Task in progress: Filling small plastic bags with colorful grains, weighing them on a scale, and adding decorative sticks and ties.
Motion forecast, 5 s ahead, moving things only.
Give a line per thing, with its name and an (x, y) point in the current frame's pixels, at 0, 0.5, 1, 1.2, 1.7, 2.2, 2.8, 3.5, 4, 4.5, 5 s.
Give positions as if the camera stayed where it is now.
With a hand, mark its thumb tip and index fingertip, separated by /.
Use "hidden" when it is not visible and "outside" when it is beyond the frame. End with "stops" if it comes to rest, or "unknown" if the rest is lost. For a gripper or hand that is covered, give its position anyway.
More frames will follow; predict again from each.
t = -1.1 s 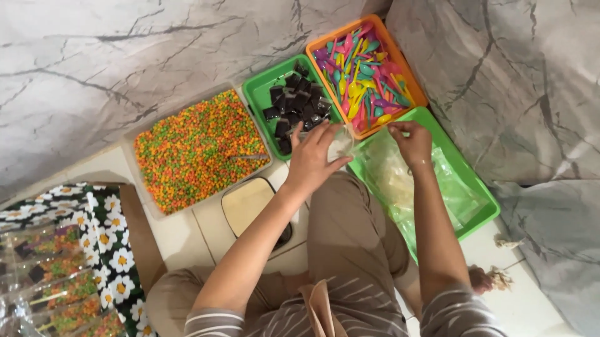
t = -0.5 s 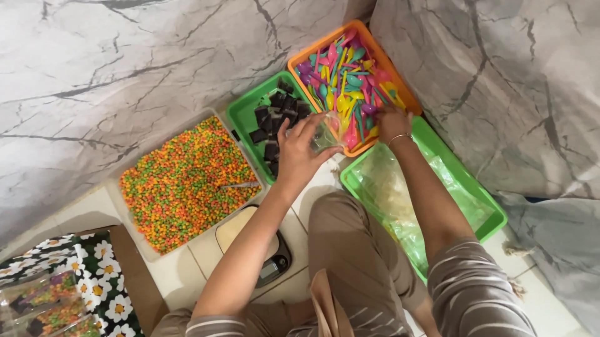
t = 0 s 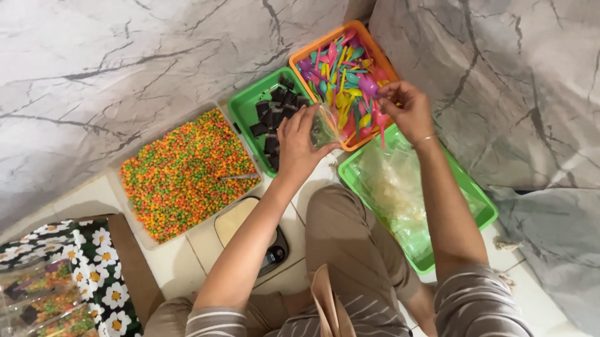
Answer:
small clear plastic bag: (324, 127) (312, 160) (278, 270) (278, 308) outside (288, 308) (285, 268) (268, 222) (274, 251) (283, 275) (276, 251)
purple plastic spoon: (373, 91) (322, 153) (271, 274) (275, 309) outside (274, 309) (281, 271) (258, 232) (264, 260) (274, 281) (268, 259)
left hand: (342, 148)/(318, 106) (335, 182)/(301, 134) (309, 279)/(258, 245) (306, 310)/(264, 297) outside/(216, 300) (273, 307)/(234, 278) (295, 304)/(267, 243) (282, 251)/(266, 193) (281, 282)/(268, 223) (262, 281)/(259, 241) (260, 255)/(245, 210)
right hand: (381, 103)/(383, 90) (334, 157)/(328, 151) (285, 271)/(280, 268) (297, 320)/(286, 314) outside/(290, 329) (312, 325)/(288, 314) (289, 270)/(279, 259) (278, 232)/(261, 227) (295, 285)/(284, 264) (306, 315)/(290, 297) (297, 287)/(276, 270)

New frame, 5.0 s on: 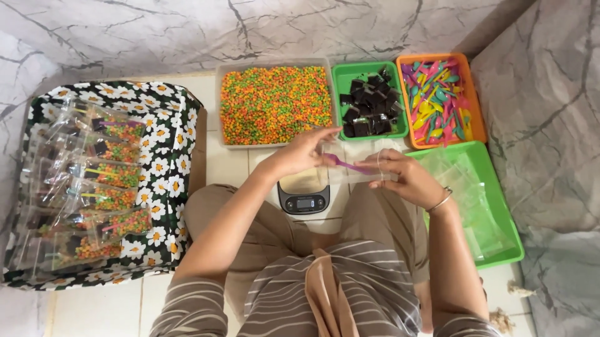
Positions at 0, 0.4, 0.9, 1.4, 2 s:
small clear plastic bag: (357, 161) (351, 143) (345, 138) (338, 146) (264, 157)
purple plastic spoon: (347, 165) (343, 145) (338, 143) (331, 155) (268, 169)
left hand: (335, 165)/(339, 126) (325, 146)/(315, 137) (319, 139)/(312, 136) (342, 176)/(342, 125) (263, 134)/(250, 114)
right hand: (369, 189)/(360, 167) (365, 159)/(359, 151) (358, 153)/(354, 153) (343, 159)/(336, 150) (358, 140)/(359, 137)

